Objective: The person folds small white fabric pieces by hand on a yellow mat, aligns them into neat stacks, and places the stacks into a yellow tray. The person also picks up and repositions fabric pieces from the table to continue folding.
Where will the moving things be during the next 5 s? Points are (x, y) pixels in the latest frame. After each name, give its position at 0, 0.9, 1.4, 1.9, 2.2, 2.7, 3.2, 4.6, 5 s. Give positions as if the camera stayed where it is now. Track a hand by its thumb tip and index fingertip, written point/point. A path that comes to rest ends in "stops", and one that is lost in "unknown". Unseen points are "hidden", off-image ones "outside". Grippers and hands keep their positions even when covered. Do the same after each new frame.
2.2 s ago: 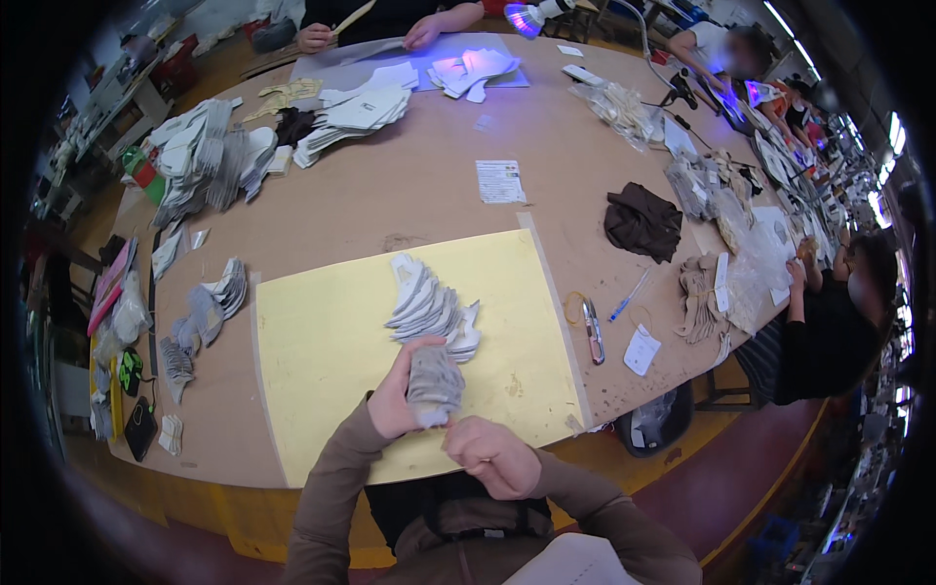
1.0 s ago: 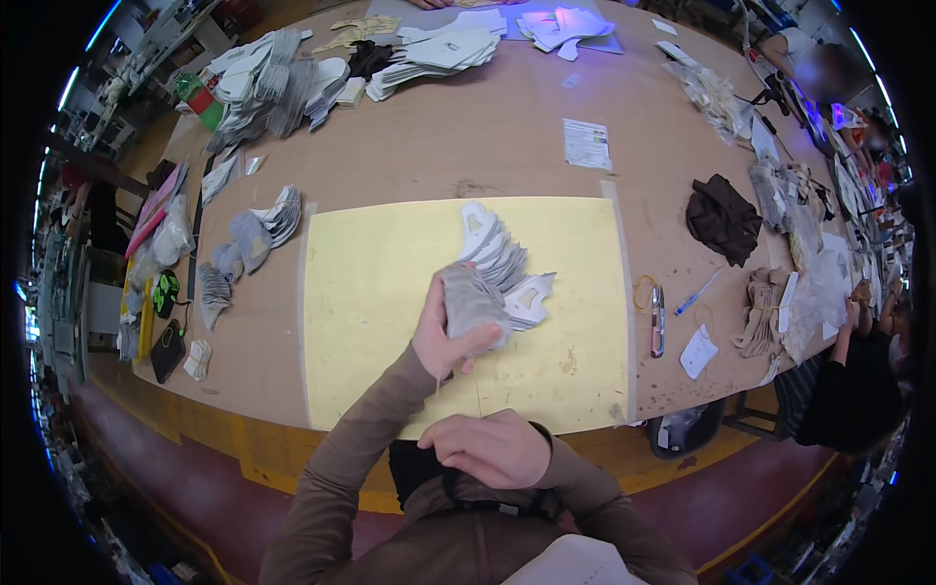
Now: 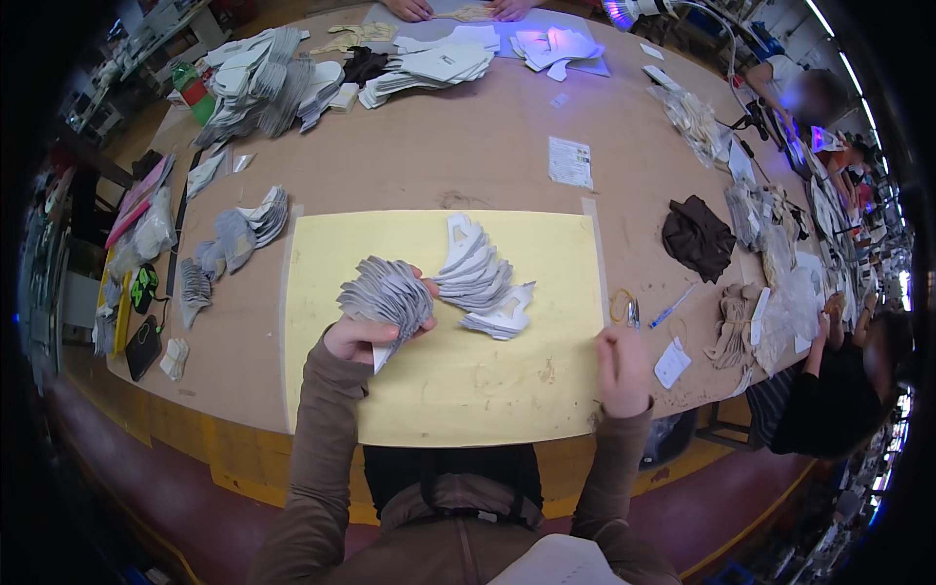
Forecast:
bundle of grey-white fabric pieces: (386, 300) (466, 274) (473, 269) (493, 264) (503, 273) stops
small stack of white fabric pieces: (502, 313) (564, 274) (555, 245) stops
thread snips: (633, 313) (633, 313) (633, 313) (633, 313) (633, 322) (633, 333) (665, 373) (533, 392) (534, 397)
white fabric piece with cutout: hidden hidden hidden hidden hidden (500, 329) (491, 351) (522, 361) (523, 364)
left hand: (392, 337)/(418, 266) (473, 309)/(466, 227) (489, 328)/(452, 229) (495, 316)/(456, 227) (501, 345)/(503, 272) (486, 344)/(485, 323) (481, 364)/(481, 357) (507, 398)/(517, 364) (507, 401)/(518, 371)
right hand: (596, 351)/(600, 338) (568, 277)/(582, 247) (457, 341)/(447, 288) (502, 309)/(499, 257) (634, 304)/(649, 284) (635, 349)/(634, 326) (650, 374)/(663, 345) (529, 402)/(531, 370) (529, 406)/(530, 375)

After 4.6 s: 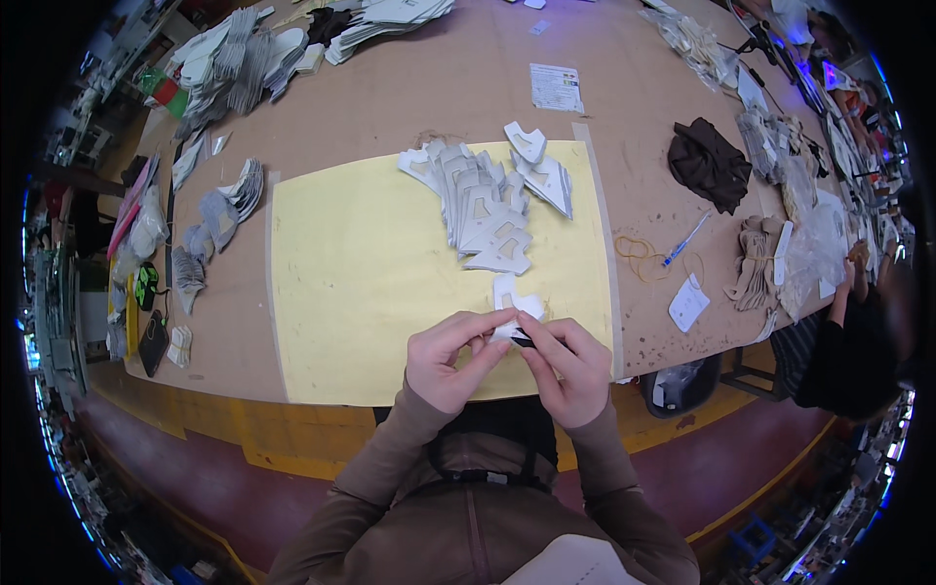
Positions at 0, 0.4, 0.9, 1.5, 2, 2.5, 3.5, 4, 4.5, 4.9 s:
thread snips: (524, 341) (525, 347) (527, 347) (536, 342) (533, 350) (532, 337) (515, 390) (500, 413) (491, 402) (511, 397)
white fabric piece with cutout: (513, 306) (515, 309) (512, 311) (526, 308) (519, 303) (520, 303) (492, 288) (493, 289) (497, 292) (490, 287)
left hand: (500, 348)/(507, 310) (500, 351)/(509, 318) (501, 353)/(509, 322) (511, 347)/(517, 313) (503, 339)/(506, 303) (503, 340)/(510, 307) (486, 323)/(482, 289) (486, 325)/(482, 290) (488, 326)/(484, 291) (480, 321)/(477, 288)
right hand: (526, 352)/(523, 316) (525, 356)/(521, 321) (522, 358)/(521, 322) (537, 351)/(530, 328) (526, 358)/(524, 327) (533, 350)/(525, 325) (491, 405)/(488, 341) (480, 430)/(470, 376) (474, 416)/(464, 358) (490, 405)/(482, 356)

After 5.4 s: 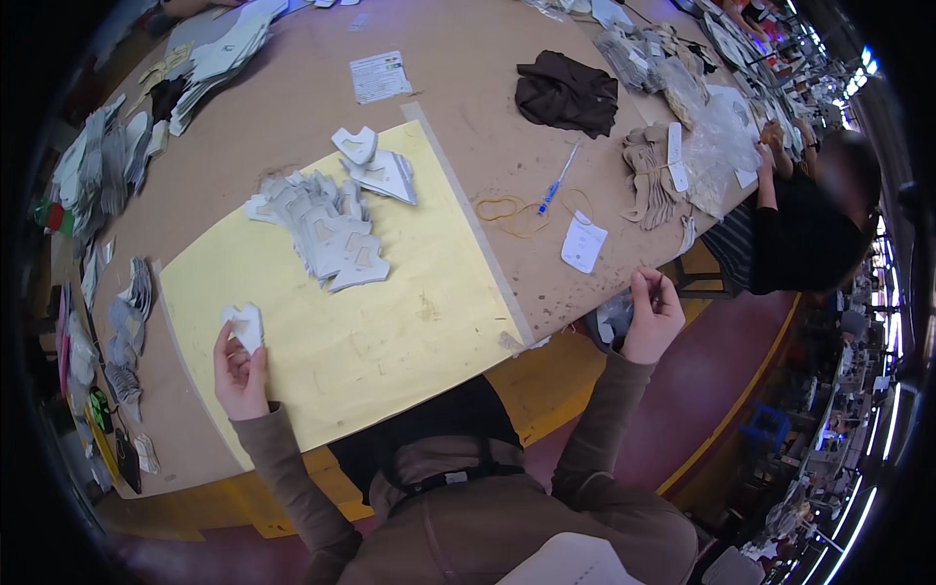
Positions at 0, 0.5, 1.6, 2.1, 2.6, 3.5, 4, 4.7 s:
thread snips: (654, 294) (609, 289) (519, 335) (448, 352) (432, 369) (530, 321) (418, 345) (415, 366)
white fabric piece with cutout: hidden hidden (359, 268) (359, 268) (359, 268) (366, 267) (379, 346) (391, 342)
left hand: (256, 351)/(231, 324) (325, 356)/(313, 334) (392, 362)/(396, 345) (432, 372)/(426, 352) (413, 381)/(410, 374) (368, 276)/(354, 267) (371, 361)/(360, 336) (394, 376)/(382, 342)
right hand: (633, 277)/(636, 270) (584, 279)/(588, 259) (503, 337)/(470, 319) (446, 361)/(431, 329) (443, 375)/(431, 352) (507, 328)/(508, 298) (424, 355)/(406, 332) (423, 378)/(405, 349)

